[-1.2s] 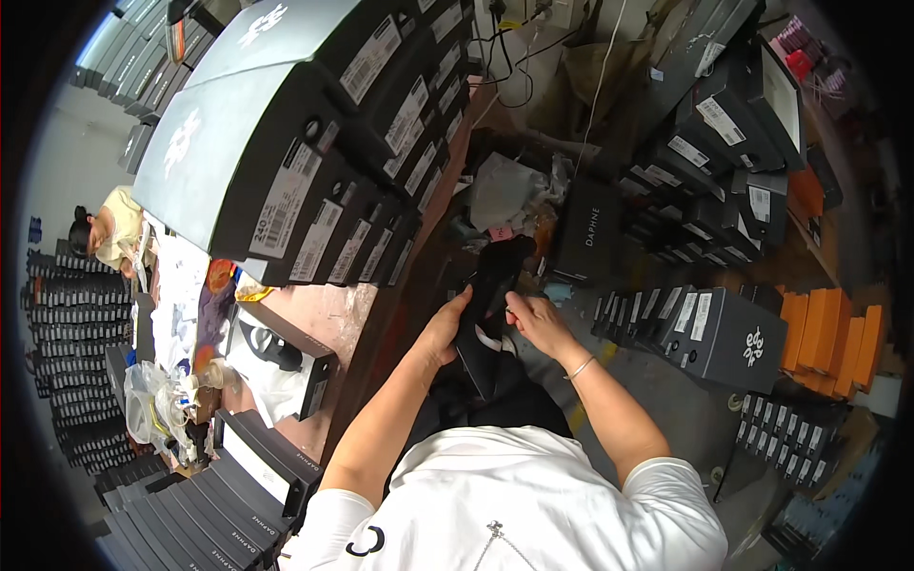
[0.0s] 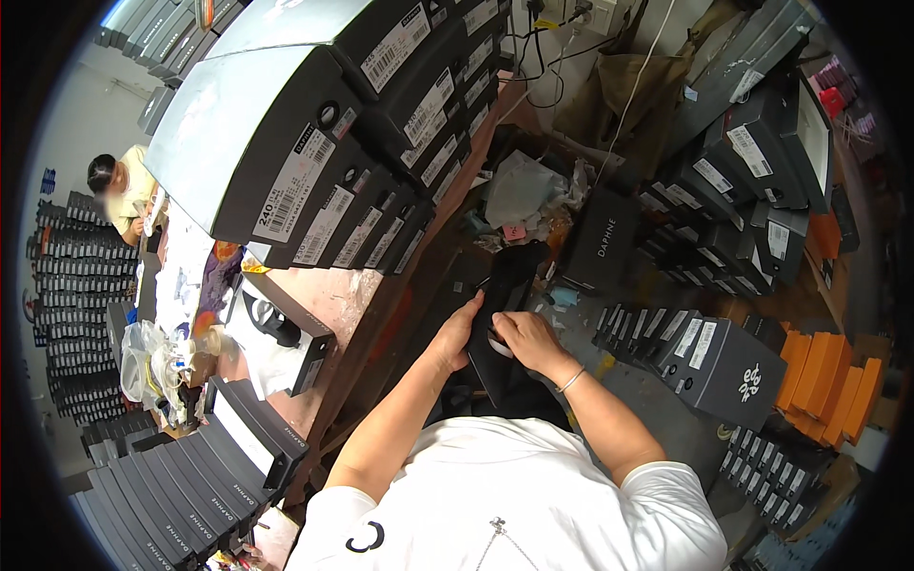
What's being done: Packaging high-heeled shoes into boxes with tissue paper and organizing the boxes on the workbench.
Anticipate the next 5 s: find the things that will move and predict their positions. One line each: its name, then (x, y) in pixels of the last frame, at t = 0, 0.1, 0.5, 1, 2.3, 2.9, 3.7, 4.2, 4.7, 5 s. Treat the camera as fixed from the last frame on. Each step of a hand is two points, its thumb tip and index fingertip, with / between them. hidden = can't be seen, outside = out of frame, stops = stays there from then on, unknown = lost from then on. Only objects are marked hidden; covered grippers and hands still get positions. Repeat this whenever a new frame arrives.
black high-heeled shoe: (500, 317) (498, 316) (451, 358) (377, 420) (257, 409) (230, 395) stops
black high-heeled shoe: (271, 318) (271, 318) (271, 318) (271, 318) (284, 316) (285, 229) (311, 231) stops
white tissue paper sheet: (261, 347) (261, 347) (261, 347) (261, 347) (261, 347) (260, 342) (223, 401) (210, 370) (212, 351) (212, 351)
white tissue paper sheet: hidden hidden hidden hidden hidden (267, 313) (199, 199) (250, 237) stops
white box liner tissue: hidden hidden hidden hidden hidden hidden (268, 326) (246, 352) (264, 322) (258, 339)
small red lighter: hidden hidden (554, 284) (450, 345) (293, 296) (308, 300) stops
left hand: (478, 291)/(503, 301) (475, 293)/(500, 303) (432, 324)/(471, 347) (343, 362)/(399, 369) (262, 416)/(279, 401) (288, 368)/(278, 354) (304, 355)/(284, 341) (255, 390)/(256, 389) (300, 358)/(277, 344) (265, 379)/(275, 374)
right hand: (497, 313)/(503, 327) (500, 311)/(504, 325) (528, 289)/(530, 269) (437, 404)/(397, 353) (297, 341)/(289, 320) (276, 273)/(273, 259) (194, 213)/(192, 209) (231, 324)/(226, 321) (258, 311)/(256, 309) (269, 310)/(261, 300)

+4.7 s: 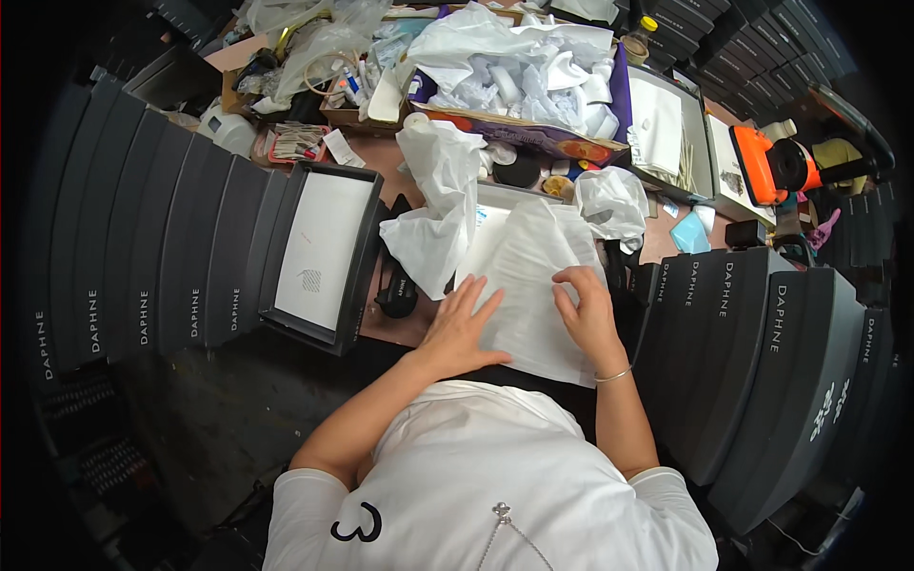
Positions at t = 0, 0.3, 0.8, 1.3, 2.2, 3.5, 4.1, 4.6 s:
black high-heeled shoe: (620, 278) (620, 278) (620, 278) (620, 278) (620, 278) (620, 278) (625, 260) (636, 260)
white tissue paper sheet: (436, 200) (436, 200) (436, 200) (436, 200) (436, 200) (519, 223) (537, 236) (537, 236)
white tissue paper sheet: (614, 204) (614, 204) (614, 204) (614, 204) (471, 292) hidden hidden hidden
white box liner tissue: (533, 285) (497, 268) (452, 249) (509, 259) (503, 322) stops
thin black shoe strap: hidden (508, 284) (494, 256) (579, 259) hidden (523, 262) (482, 289) (475, 295)
left hand: (502, 345)/(498, 296) (434, 284)/(443, 287) (412, 302)/(421, 305) (469, 322)/(485, 306) (460, 281)/(460, 241) (496, 287)/(501, 274) (477, 288)/(475, 269) (433, 253)/(443, 232)
right hand: (556, 289)/(555, 281) (556, 296)/(560, 273) (494, 281)/(497, 273) (601, 230)/(608, 210) (468, 321)/(467, 321) (514, 254)/(509, 248) (619, 301)/(635, 270) (630, 306)/(645, 286)

